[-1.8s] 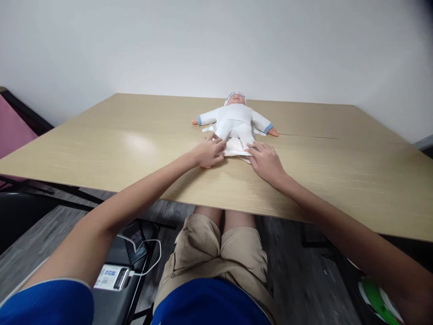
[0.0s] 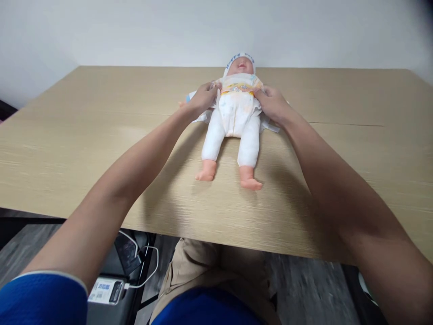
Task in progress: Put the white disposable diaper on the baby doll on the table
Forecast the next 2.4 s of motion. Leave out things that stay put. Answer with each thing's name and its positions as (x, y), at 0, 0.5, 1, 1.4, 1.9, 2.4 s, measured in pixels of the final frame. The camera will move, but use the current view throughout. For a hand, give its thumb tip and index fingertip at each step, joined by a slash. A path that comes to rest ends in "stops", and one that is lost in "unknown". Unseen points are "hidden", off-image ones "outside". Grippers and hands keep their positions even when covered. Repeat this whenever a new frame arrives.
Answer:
white disposable diaper: (238, 110) (237, 132) (237, 137) (237, 136) (240, 138) (241, 140)
left hand: (225, 84)/(221, 96) (222, 108)/(217, 119) (222, 112)/(216, 122) (221, 99)/(223, 96) (244, 124)/(249, 115) (264, 140)/(263, 116)
right hand: (250, 86)/(246, 96) (250, 111)/(245, 113) (254, 123)/(256, 121) (269, 142)/(272, 142) (270, 147)/(281, 148) (282, 139)/(288, 152)

